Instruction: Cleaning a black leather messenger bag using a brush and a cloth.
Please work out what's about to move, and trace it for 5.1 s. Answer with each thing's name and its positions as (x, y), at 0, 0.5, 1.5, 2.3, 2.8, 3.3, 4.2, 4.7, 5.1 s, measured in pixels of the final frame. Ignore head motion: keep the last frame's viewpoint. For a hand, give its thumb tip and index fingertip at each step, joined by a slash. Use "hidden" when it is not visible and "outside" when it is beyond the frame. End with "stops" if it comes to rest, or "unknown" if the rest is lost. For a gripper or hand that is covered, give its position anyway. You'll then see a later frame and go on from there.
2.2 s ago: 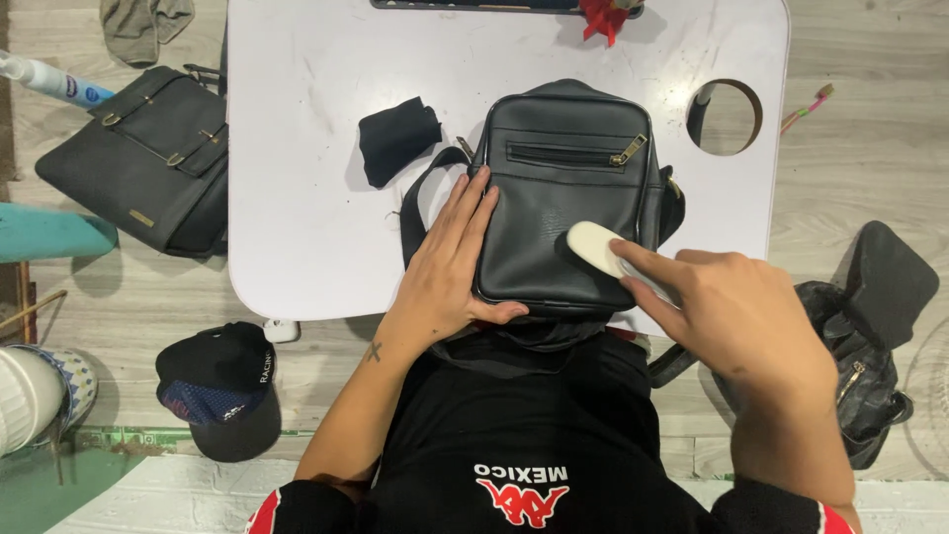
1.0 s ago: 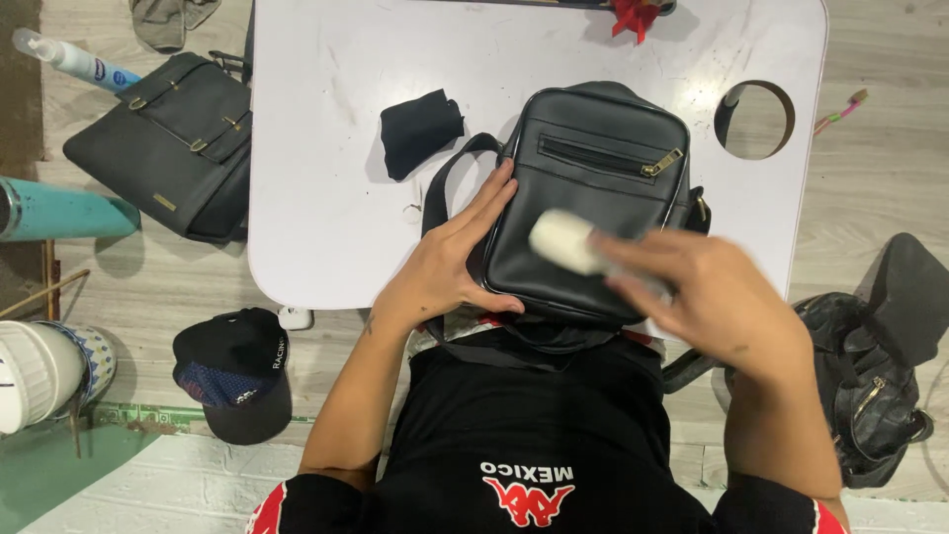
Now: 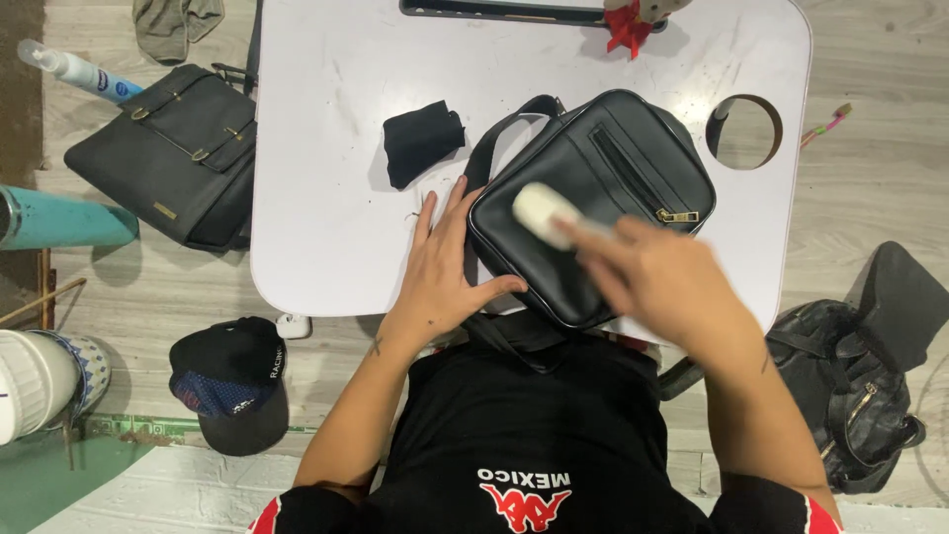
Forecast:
white and gray cleaning brush: (578, 233) (617, 181) (552, 232) (554, 254) (611, 239) (649, 224) (585, 285) (578, 287) (636, 225)
left hand: (527, 288)/(480, 191) (527, 288)/(478, 191) (525, 296)/(479, 187) (527, 292)/(483, 188) (526, 290)/(481, 187) (525, 289)/(482, 187) (529, 293)/(483, 189) (533, 308)/(488, 190) (532, 304)/(485, 188)
right hand: (589, 264)/(558, 218) (607, 212)/(599, 161) (571, 265)/(542, 213) (568, 286)/(542, 237) (629, 270)/(606, 225) (652, 254)/(648, 205) (600, 319)/(576, 267) (588, 317)/(561, 279) (624, 266)/(614, 223)

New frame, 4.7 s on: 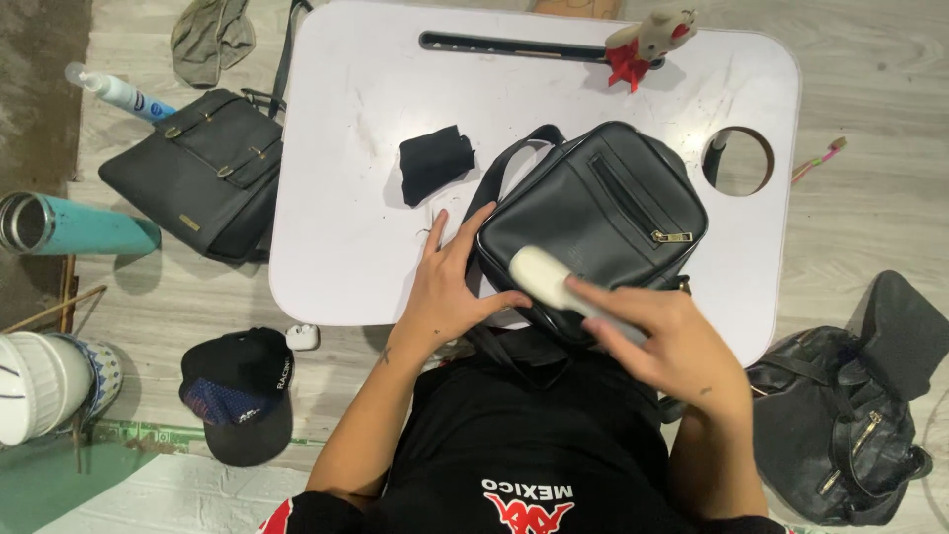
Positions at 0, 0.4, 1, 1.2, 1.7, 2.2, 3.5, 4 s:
white and gray cleaning brush: (575, 298) (630, 241) (627, 240) (591, 280) (635, 212) (610, 234) (545, 240) (537, 243)
left hand: (533, 317)/(492, 206) (532, 313)/(490, 204) (532, 315)/(491, 207) (534, 314)/(491, 205) (535, 317)/(491, 207) (526, 295)/(492, 207) (524, 288)/(488, 215) (524, 288)/(485, 217)
right hand: (585, 326)/(560, 290) (620, 279)/(610, 239) (636, 278)/(630, 227) (611, 317)/(591, 269) (652, 256)/(653, 199) (623, 287)/(616, 227) (556, 267)/(537, 228) (552, 262)/(526, 228)

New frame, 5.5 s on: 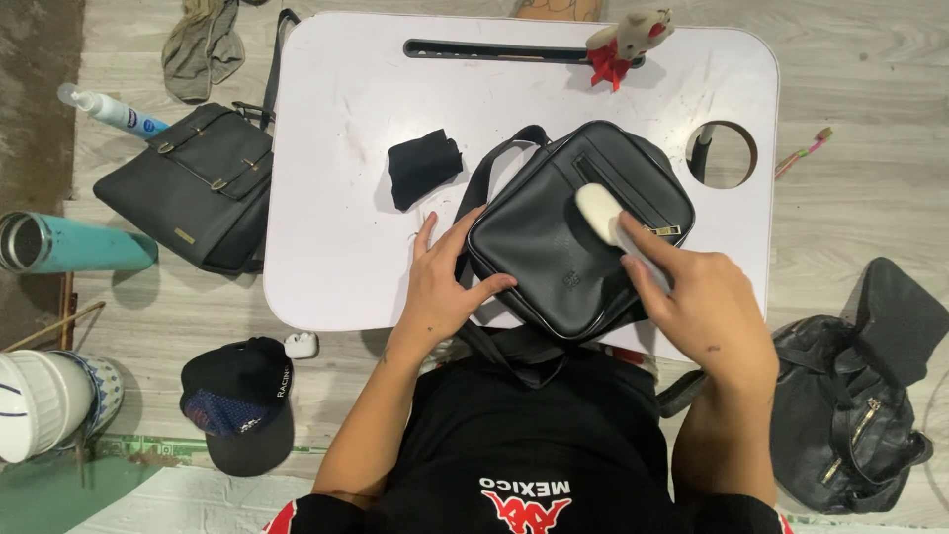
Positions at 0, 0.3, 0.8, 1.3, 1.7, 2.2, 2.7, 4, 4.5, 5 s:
small black leather zip bag: (580, 231) (582, 231) (581, 230) (581, 229) (581, 230) (590, 231) (582, 230) (616, 235) (580, 250) (561, 252)
white and gray cleaning brush: (621, 239) (574, 291) (613, 279) (641, 256) (642, 241) (737, 219) (706, 208) (817, 301) (689, 361) (645, 400)
left hand: (518, 287)/(482, 212) (518, 287)/(482, 211) (514, 279)/(482, 210) (514, 279)/(482, 211) (513, 279)/(481, 211) (578, 298)/(551, 211) (608, 347)/(604, 249) (592, 374)/(603, 255) (557, 363)/(576, 280) (534, 378)/(537, 291)
right hand: (638, 269)/(623, 223) (587, 318)/(560, 276) (627, 301)/(601, 263) (654, 280)/(635, 241) (652, 270)/(639, 228) (700, 242)/(719, 259) (675, 229)/(701, 225) (670, 335)/(707, 318) (609, 335)/(652, 318) (595, 354)/(637, 328)

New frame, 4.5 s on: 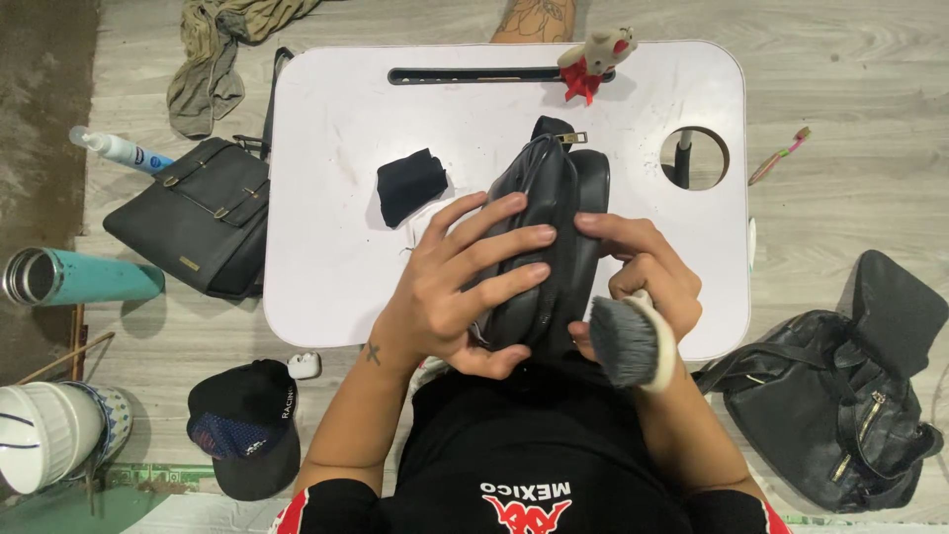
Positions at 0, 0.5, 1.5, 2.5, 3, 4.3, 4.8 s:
small black leather zip bag: (544, 245) (527, 248) (532, 250) (556, 230) (556, 238) (549, 263) (559, 270)
white and gray cleaning brush: (638, 335) (607, 376) (569, 393) (629, 244) hidden (632, 233) (632, 233)
left hand: (530, 352)/(542, 273) (504, 364)/(508, 286) (504, 326)/(544, 214) (550, 235)/(546, 182) (570, 282)/(544, 204) (528, 252)/(521, 212) (564, 255)/(546, 200)
right hand: (574, 321)/(618, 306) (563, 341)/(607, 317) (563, 346)/(605, 329) (618, 255)/(628, 223) (560, 311)/(605, 255) (604, 288)/(615, 269) (644, 261)/(649, 226)

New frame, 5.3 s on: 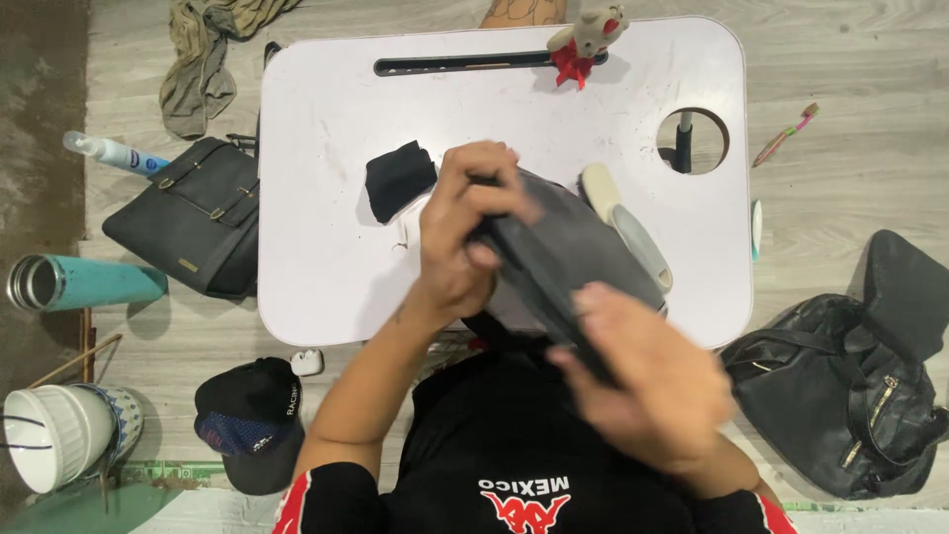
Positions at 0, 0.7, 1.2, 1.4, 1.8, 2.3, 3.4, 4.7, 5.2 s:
small black leather zip bag: (556, 267) (427, 271) (473, 272) (481, 262) (533, 248) (499, 222) (505, 222) (503, 216) (509, 214)
left hand: (477, 258)/(534, 208) (332, 124)/(375, 190) (452, 101)/(474, 146) (468, 97)/(499, 114) (431, 213)/(436, 152) (435, 194)/(422, 144) (511, 340)/(516, 254) (506, 324)/(517, 263) (576, 282)/(576, 201)
right hand: (555, 350)/(586, 314) (478, 391)/(473, 284) (562, 278)/(596, 186) (563, 269)/(603, 190) (607, 286)/(663, 214) (624, 315)/(644, 250) (528, 332)/(522, 274) (531, 314)/(520, 268) (539, 314)/(531, 265)

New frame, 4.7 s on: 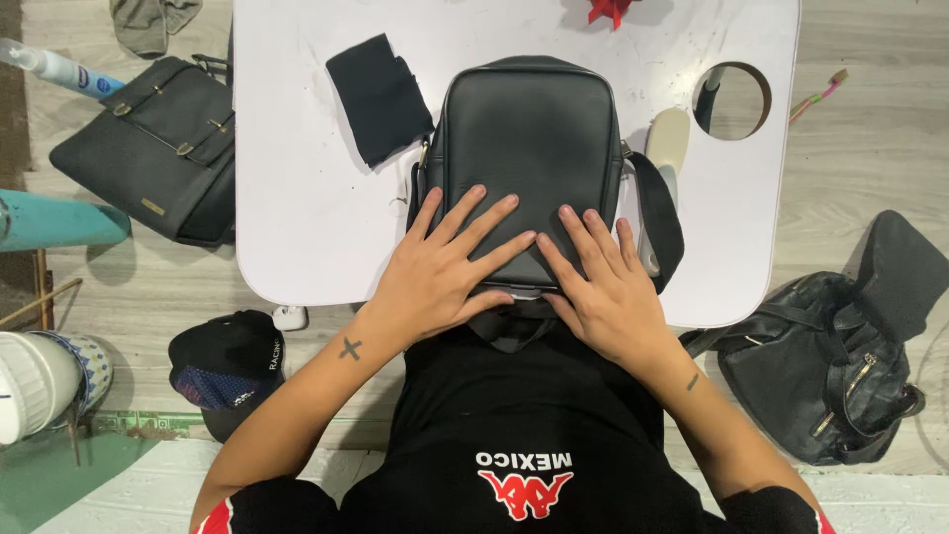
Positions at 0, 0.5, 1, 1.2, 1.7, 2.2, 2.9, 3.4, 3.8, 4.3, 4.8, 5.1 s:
folded black cloth: (380, 99) (380, 99) (387, 92) (373, 99) (374, 91) (532, 158) (490, 191) (485, 206) (471, 232) (485, 126) (483, 146) (513, 208)
left hand: (519, 298)/(536, 233) (599, 256)/(608, 165) (409, 111)/(349, 65) (392, 124)/(342, 64) (360, 86)/(341, 66) (486, 140)/(464, 82) (491, 294)/(425, 162) (484, 278)/(431, 162) (441, 281)/(429, 168) (496, 289)/(426, 166) stops
right hand: (543, 287)/(537, 237) (551, 287)/(549, 234) (550, 303)/(550, 240) (659, 255)/(671, 216) (671, 208)/(688, 148) (693, 187)/(719, 134) (502, 344)/(464, 238) (482, 359)/(460, 260) (444, 322)/(448, 196) (462, 145)/(457, 63) (457, 174)/(447, 106) (493, 237)/(483, 170)

